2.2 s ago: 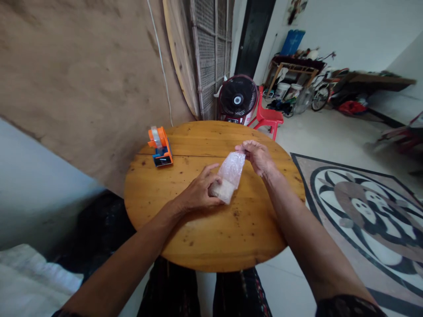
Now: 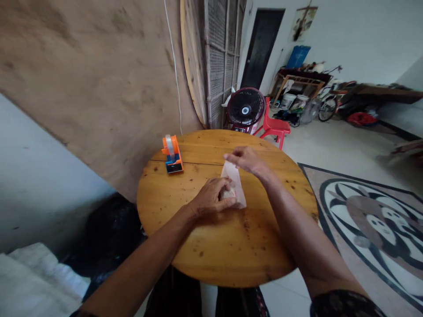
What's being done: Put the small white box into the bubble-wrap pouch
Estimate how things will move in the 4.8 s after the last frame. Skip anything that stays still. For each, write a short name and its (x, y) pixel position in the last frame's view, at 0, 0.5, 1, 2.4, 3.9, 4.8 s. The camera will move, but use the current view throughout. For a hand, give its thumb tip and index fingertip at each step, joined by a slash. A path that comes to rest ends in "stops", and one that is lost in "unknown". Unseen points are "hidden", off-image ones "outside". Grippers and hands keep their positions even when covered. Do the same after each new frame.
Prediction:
left hand: (234, 201)/(230, 192) (235, 199)/(229, 192) (235, 198)/(229, 192) (231, 171)/(221, 176) (205, 167)/(203, 167) (204, 166)/(206, 165)
right hand: (223, 155)/(233, 162) (240, 165)/(242, 169) (253, 165)/(255, 169) (247, 163)/(246, 170) (246, 166)/(245, 169) (243, 161)/(243, 163)

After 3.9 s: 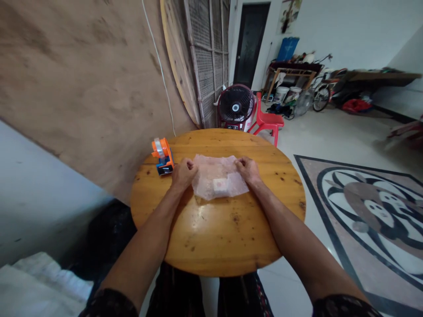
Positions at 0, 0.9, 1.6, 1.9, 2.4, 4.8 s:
pink bubble-wrap pouch: (217, 177) (217, 176) (216, 174) (217, 174) (218, 175) (224, 192)
left hand: (195, 166)/(193, 167) (194, 165)/(196, 165) (193, 162)/(189, 165) (195, 162)/(192, 163) (201, 167)/(204, 166) (218, 191)/(222, 169)
right hand: (235, 162)/(235, 165) (231, 157)/(231, 159) (236, 154)/(238, 158) (235, 157)/(238, 158) (235, 157)/(236, 158) (226, 182)/(222, 180)

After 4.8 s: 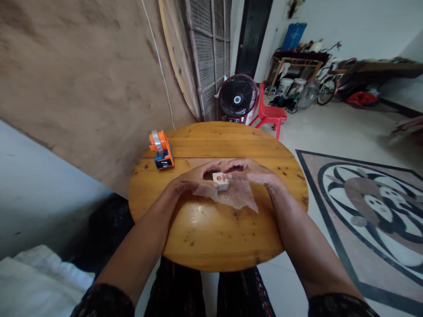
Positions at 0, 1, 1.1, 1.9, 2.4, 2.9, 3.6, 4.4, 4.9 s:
small white box: (220, 180) (220, 180) (220, 180) (256, 158) (261, 160) (267, 163) stops
pink bubble-wrap pouch: (225, 187) (221, 184) (221, 183) (219, 181) (218, 182) (217, 183) (215, 183) (216, 193) (213, 194)
left hand: (219, 186)/(224, 163) (220, 197)/(226, 162) stops
right hand: (227, 177)/(223, 175) (228, 170)/(223, 167) (226, 177)/(219, 170) (256, 163)/(257, 159) (239, 168)/(234, 168) (245, 163)/(243, 164) (223, 184)/(215, 186) (231, 166)/(232, 166) (231, 166)/(233, 166)

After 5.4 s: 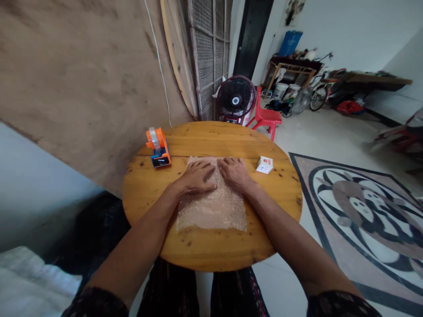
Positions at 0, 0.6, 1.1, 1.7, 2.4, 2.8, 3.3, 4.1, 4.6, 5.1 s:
pink bubble-wrap pouch: (212, 194) (212, 192) (211, 192) (212, 191) (213, 191) (213, 190) (216, 185) (214, 185) stops
left hand: (215, 186)/(215, 169) (214, 184)/(213, 169) (215, 178)/(217, 171) (215, 178)/(217, 169) (215, 178)/(215, 170) (214, 178)/(215, 169) (219, 186)/(219, 172) (216, 190)/(217, 171) (214, 195)/(217, 172) (214, 195)/(217, 172)
right hand: (221, 168)/(219, 165) (218, 167)/(219, 164) (218, 167)/(220, 165) (218, 168)/(218, 166) (219, 168)/(221, 166) (220, 171)/(222, 165) (223, 168)/(223, 162) (229, 171)/(228, 171) (231, 173)/(227, 170) (230, 175)/(227, 169)

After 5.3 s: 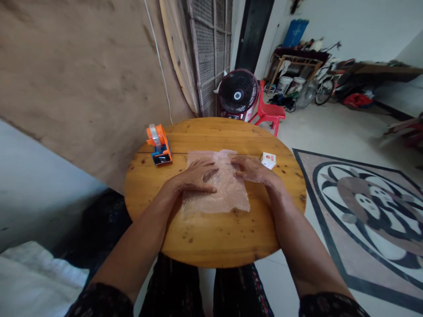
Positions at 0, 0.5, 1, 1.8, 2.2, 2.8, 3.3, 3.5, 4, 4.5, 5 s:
small white box: (268, 160) hidden hidden (215, 173) (216, 173) (215, 175) (215, 175) (216, 175) stops
pink bubble-wrap pouch: (215, 181) (215, 181) (215, 181) (215, 181) (215, 181) (215, 181) (215, 181) (215, 181) (215, 181) (214, 179) (215, 169)
left hand: (216, 192)/(218, 169) (215, 192)/(218, 169) (215, 192)/(218, 169) (215, 189)/(221, 166) (215, 190)/(220, 162) (215, 192)/(218, 160) (206, 180)/(217, 158) (202, 179)/(215, 158) (209, 197)/(212, 180) (213, 219)/(218, 204) (209, 183)/(212, 183)
right hand: (237, 173)/(232, 167) (259, 157)/(258, 145) unknown

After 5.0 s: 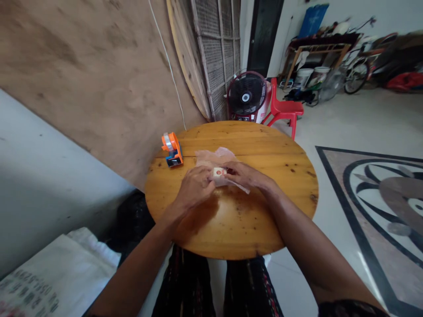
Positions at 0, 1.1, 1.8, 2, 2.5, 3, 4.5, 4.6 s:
left hand: (211, 182)/(214, 182) (212, 170)/(213, 171) (212, 169)/(213, 168) (212, 170)/(214, 168) (209, 172)/(205, 173) (206, 175)/(200, 178) (211, 169)/(208, 172) unknown
right hand: (222, 175)/(219, 172) (225, 166)/(231, 170) (229, 168)/(222, 166) (221, 169)/(218, 169) stops

